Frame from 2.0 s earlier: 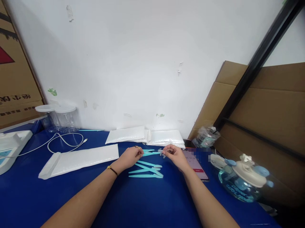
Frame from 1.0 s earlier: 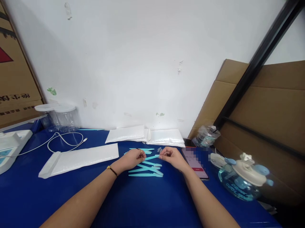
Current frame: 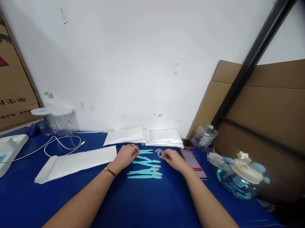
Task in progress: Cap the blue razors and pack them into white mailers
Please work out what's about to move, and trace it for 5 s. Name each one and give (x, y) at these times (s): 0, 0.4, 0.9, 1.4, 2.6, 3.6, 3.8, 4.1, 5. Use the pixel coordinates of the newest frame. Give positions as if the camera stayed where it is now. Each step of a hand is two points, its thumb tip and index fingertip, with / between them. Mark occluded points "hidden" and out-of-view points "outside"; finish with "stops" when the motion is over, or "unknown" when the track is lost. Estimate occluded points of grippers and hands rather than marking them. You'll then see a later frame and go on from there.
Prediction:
clear razor cap: (162, 156) (159, 151) (156, 153) hidden hidden hidden hidden hidden hidden
left hand: (137, 153)/(138, 155) (141, 152)/(140, 154) (143, 154)/(142, 156) (139, 157)/(140, 155) (143, 154)/(141, 155) (139, 153)/(141, 149) (136, 153)/(138, 153) (137, 150)/(138, 153) (141, 155)/(143, 153)
right hand: (165, 158)/(163, 158) (162, 152)/(162, 151) (158, 155)/(157, 153) (166, 150)/(166, 150) (161, 151)/(161, 152) (162, 154)/(156, 153) (161, 156)/(158, 156) (161, 155)/(159, 156) (159, 153)/(153, 150)

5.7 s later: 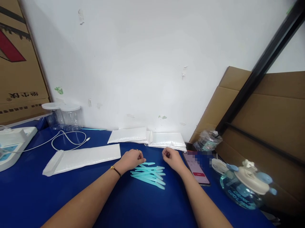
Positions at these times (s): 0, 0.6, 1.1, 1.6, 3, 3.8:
blue razor: (147, 163) (148, 158) (149, 157) (151, 159) hidden hidden
bunch of blue razors: (149, 175) (149, 175) (149, 175) (149, 175) (151, 186) (187, 197)
left hand: (144, 161)/(142, 162) (144, 157)/(144, 160) (144, 156)/(145, 159) (148, 158)/(148, 160) (162, 173)/(160, 172) (103, 172)/(107, 141)
right hand: (165, 156)/(163, 155) (162, 157)/(162, 155) (160, 158)/(159, 156) (158, 160)/(157, 159) (148, 162)/(144, 162) (174, 176)/(172, 173)

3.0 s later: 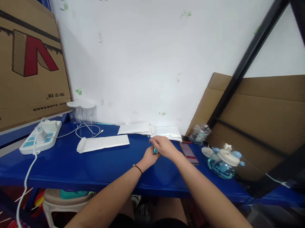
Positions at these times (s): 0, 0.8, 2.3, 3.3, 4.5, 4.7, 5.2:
white padded mailer: (104, 143) (106, 143) (152, 140) (164, 144) (173, 130) (175, 122) (164, 130)
bunch of blue razors: (155, 150) (177, 154) (211, 137) hidden hidden hidden hidden
left hand: (162, 151)/(161, 151) (119, 151)/(119, 130) (160, 146)/(159, 133) (174, 145)/(161, 128) (151, 133)/(152, 132) (141, 134)/(139, 122) (142, 136)/(143, 122)
right hand: (153, 138)/(150, 140) (170, 150)/(169, 149) (199, 130)/(195, 132) (166, 125)/(166, 119) (191, 119)/(190, 122) (189, 121)/(188, 124) (176, 128)/(176, 130)

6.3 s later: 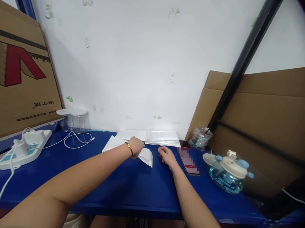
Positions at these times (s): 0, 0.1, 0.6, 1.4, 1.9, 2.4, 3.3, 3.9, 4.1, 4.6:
white padded mailer: (128, 148) (127, 144) (129, 141) (129, 131) (122, 121) (103, 127) (83, 152) stops
bunch of blue razors: hidden hidden (162, 157) (153, 156) (152, 157) (150, 158) (152, 158) (150, 155) stops
left hand: (132, 159)/(140, 152) (131, 156)/(139, 150) (140, 156)/(142, 149) (139, 144)/(141, 142) (134, 135)/(138, 132) (107, 139)/(123, 130) (142, 156)/(141, 156) (137, 144)/(138, 143) (140, 143)/(141, 143) (143, 147)/(143, 149)
right hand: (158, 149)/(158, 150) (161, 147)/(160, 148) (154, 159)/(154, 148) (146, 164)/(148, 149) unknown

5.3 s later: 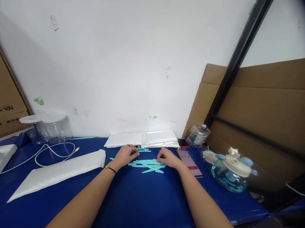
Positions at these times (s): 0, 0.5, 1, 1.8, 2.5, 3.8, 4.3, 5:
left hand: (139, 153)/(138, 154) (137, 155)/(137, 157) (140, 157)/(138, 157) (141, 154)/(140, 154) (138, 152)/(135, 155) (134, 150)/(133, 151) (129, 161)/(127, 160) (141, 156)/(139, 157)
right hand: (157, 160)/(158, 160) (156, 156)/(156, 156) (156, 162)/(156, 161) (162, 163)/(163, 161) (159, 157)/(160, 157) (162, 154)/(162, 154) (156, 155)/(154, 153) (153, 153)/(153, 154)

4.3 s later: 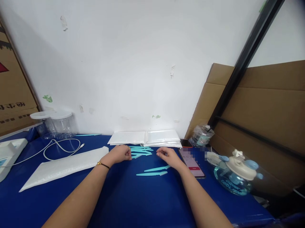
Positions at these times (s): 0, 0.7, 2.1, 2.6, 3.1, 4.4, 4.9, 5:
blue razor: (152, 174) (152, 174) (152, 174) (152, 164) (149, 151) (151, 158) (147, 174) (147, 174)
clear razor cap: hidden hidden (164, 173) (160, 164) (162, 149) (156, 156) (157, 179) (157, 179)
left hand: (132, 159)/(130, 158) (144, 154)/(142, 155) (141, 153)/(141, 151) (150, 167)/(149, 167) (146, 153)/(147, 160) (148, 159)/(148, 165) (142, 156)/(143, 155) (140, 155)/(140, 154)
right hand: (158, 154)/(157, 152) (155, 152)/(156, 152) (164, 154)/(165, 153) (159, 167)/(160, 166) (164, 150)/(163, 149) (158, 155)/(158, 157) (165, 156)/(163, 155) (165, 158)/(163, 156)

